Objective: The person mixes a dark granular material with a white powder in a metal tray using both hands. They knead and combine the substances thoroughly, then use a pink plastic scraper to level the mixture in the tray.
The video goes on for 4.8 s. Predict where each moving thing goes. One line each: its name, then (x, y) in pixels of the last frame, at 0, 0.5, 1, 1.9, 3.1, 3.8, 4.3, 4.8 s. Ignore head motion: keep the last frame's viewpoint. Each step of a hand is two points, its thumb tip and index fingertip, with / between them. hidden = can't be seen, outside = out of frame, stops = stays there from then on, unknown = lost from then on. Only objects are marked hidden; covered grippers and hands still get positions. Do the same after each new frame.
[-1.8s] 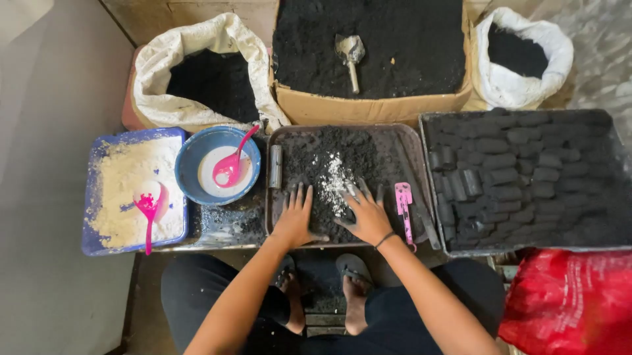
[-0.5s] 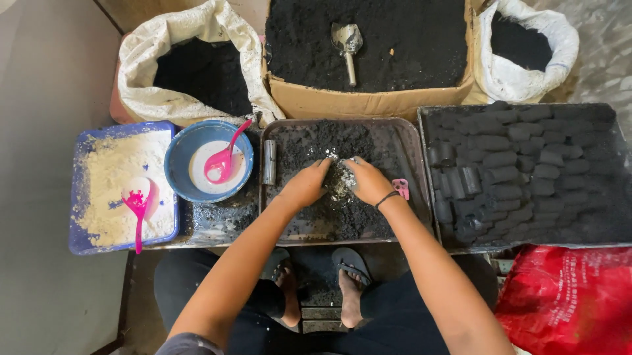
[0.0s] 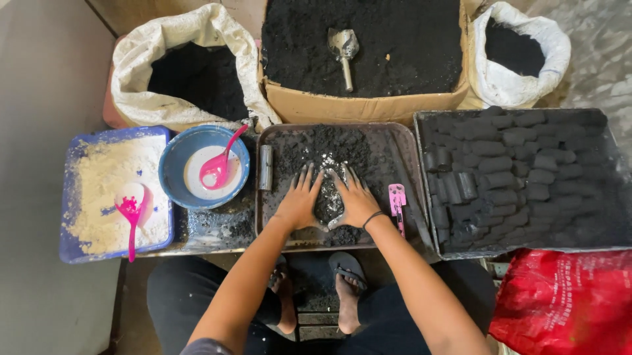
left hand: (326, 231)/(322, 173) (318, 207)/(316, 179) (321, 205)/(325, 170) (319, 191)/(321, 184) (316, 189)/(319, 185) (318, 188)/(319, 186) (318, 231)/(315, 188) (317, 213)/(316, 181)
right hand: (330, 230)/(331, 175) (345, 194)/(334, 179) (354, 191)/(345, 165) (337, 195)/(340, 182) (346, 185)/(344, 174) (344, 184)/(347, 177) (354, 189)/(354, 178) (339, 205)/(343, 175)

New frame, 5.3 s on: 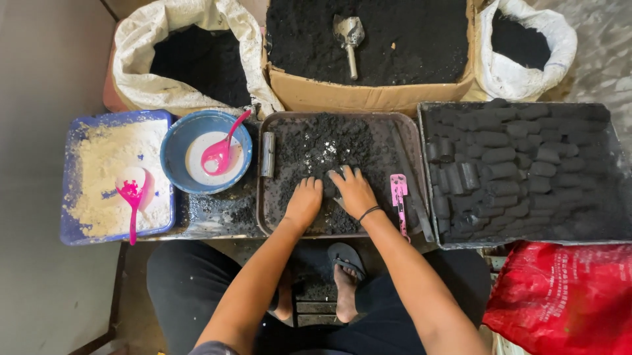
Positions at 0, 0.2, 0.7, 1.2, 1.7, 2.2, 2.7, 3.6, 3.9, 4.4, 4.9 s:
dark granular charcoal mixture: (329, 177) (329, 177) (335, 176) (335, 176) (335, 177) (334, 176) (334, 175) (338, 168) (336, 179) stops
left hand: (317, 192)/(316, 187) (315, 186)/(314, 186) (326, 200)/(319, 178) (322, 193)/(322, 190) (335, 191)/(326, 183) (322, 192)/(318, 181) (330, 185)/(325, 174) (340, 154)/(324, 126) (342, 168)/(326, 144) (327, 184)/(333, 168) (340, 167)/(327, 150)
right hand: (340, 197)/(332, 174) (340, 190)/(333, 173) (347, 184)/(345, 162) (347, 180)/(348, 167) (350, 178)/(350, 170) (354, 178)/(349, 167) (348, 179)/(348, 165) (331, 140)/(337, 127) (329, 161)/(335, 141) (348, 177)/(346, 169) (345, 166)/(346, 150)

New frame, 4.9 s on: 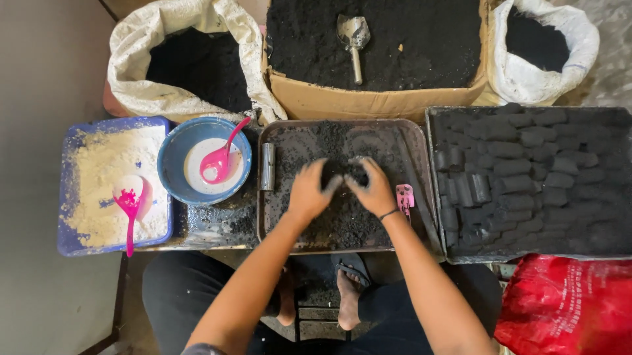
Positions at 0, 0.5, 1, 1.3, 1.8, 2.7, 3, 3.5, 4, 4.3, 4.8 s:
left hand: (342, 180)/(329, 161) (325, 143)/(314, 124) (325, 145)/(316, 120) (330, 146)/(318, 121) (333, 142)/(325, 122) (328, 142)/(326, 128) (323, 137)/(319, 121) (324, 152)/(325, 137) (338, 187)/(339, 162) (335, 202)/(320, 161) (336, 213)/(327, 159)
right hand: (348, 180)/(349, 163) (327, 142)/(323, 126) (330, 153)/(328, 144) (339, 140)/(347, 124) (335, 143)/(338, 130) (337, 139)/(332, 127) (345, 142)/(347, 127) (344, 154)/(340, 144) (345, 189)/(345, 172) (353, 210)/(360, 164) (337, 212)/(332, 157)

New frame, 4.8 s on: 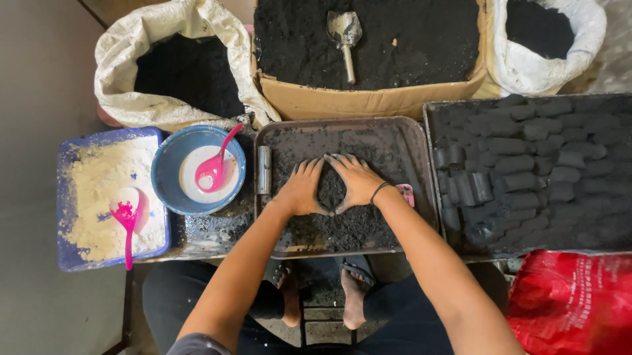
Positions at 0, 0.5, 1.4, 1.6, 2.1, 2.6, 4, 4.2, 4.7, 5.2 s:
dark granular charcoal mixture: (333, 196) (332, 202) (336, 205) (336, 206) (338, 205) (339, 207) (333, 210) (329, 209) (332, 207) (336, 205)
left hand: (334, 218)/(324, 162) (321, 212)/(323, 180) (314, 191)/(317, 184) (318, 191)/(322, 188) (319, 196)/(324, 181) (330, 207)/(327, 182) (321, 230)/(309, 184) (307, 258)/(297, 191) (334, 243)/(312, 183) (323, 226)/(322, 183)
right hand: (335, 217)/(328, 160) (342, 210)/(333, 176) (352, 194)/(344, 175) (348, 187)/(339, 180) (359, 188)/(347, 176) (351, 192)/(346, 176) (333, 210)/(335, 178) (349, 238)/(349, 177) (340, 242)/(344, 180) (348, 220)/(343, 180)

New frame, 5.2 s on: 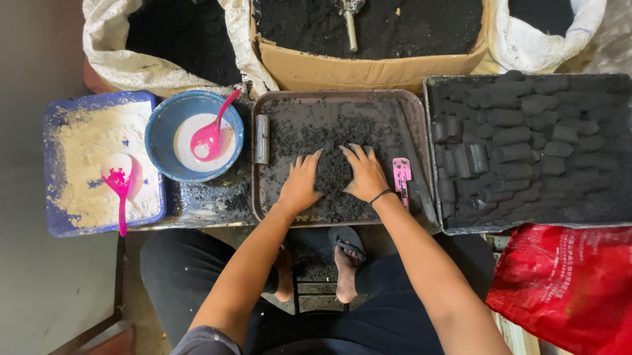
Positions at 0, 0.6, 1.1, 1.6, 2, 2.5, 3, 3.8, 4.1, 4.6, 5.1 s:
left hand: (321, 194)/(321, 151) (312, 178)/(323, 145) (312, 159)/(319, 146) (336, 175)/(325, 145) (299, 214)/(305, 155) (322, 195)/(320, 152) (315, 175)/(316, 158) (316, 164)/(319, 153) (322, 160)/(324, 147) (322, 161)/(328, 139) (336, 190)/(320, 136)
right hand: (345, 188)/(341, 148) (349, 174)/(344, 146) (364, 166)/(350, 141) (343, 167)/(349, 133) (340, 195)/(343, 150) (338, 190)/(332, 148) (343, 173)/(336, 152) (350, 159)/(345, 142) (347, 167)/(342, 140) (351, 160)/(345, 132) (360, 181)/(363, 143)

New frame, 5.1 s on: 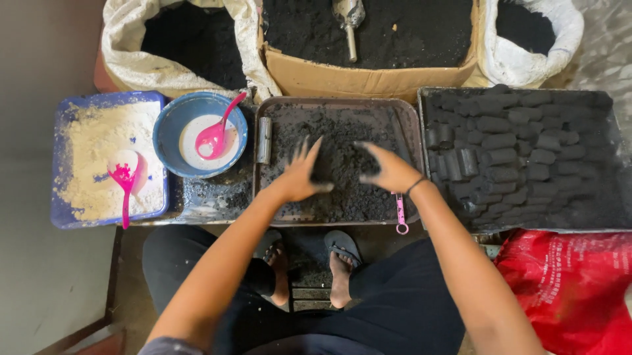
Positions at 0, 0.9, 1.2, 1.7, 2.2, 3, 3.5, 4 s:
left hand: (335, 188)/(321, 138) (340, 185)/(324, 147) (318, 172)/(323, 144) (319, 156)/(322, 150) (322, 153)/(325, 151) (324, 224)/(305, 160) (330, 202)/(315, 154) (328, 190)/(317, 155)
right hand: (358, 180)/(361, 146) (335, 186)/(340, 144) (342, 172)/(341, 151) (348, 162)/(338, 142) (351, 156)/(342, 144) (351, 215)/(363, 162) (342, 200)/(359, 154) (339, 186)/(354, 148)

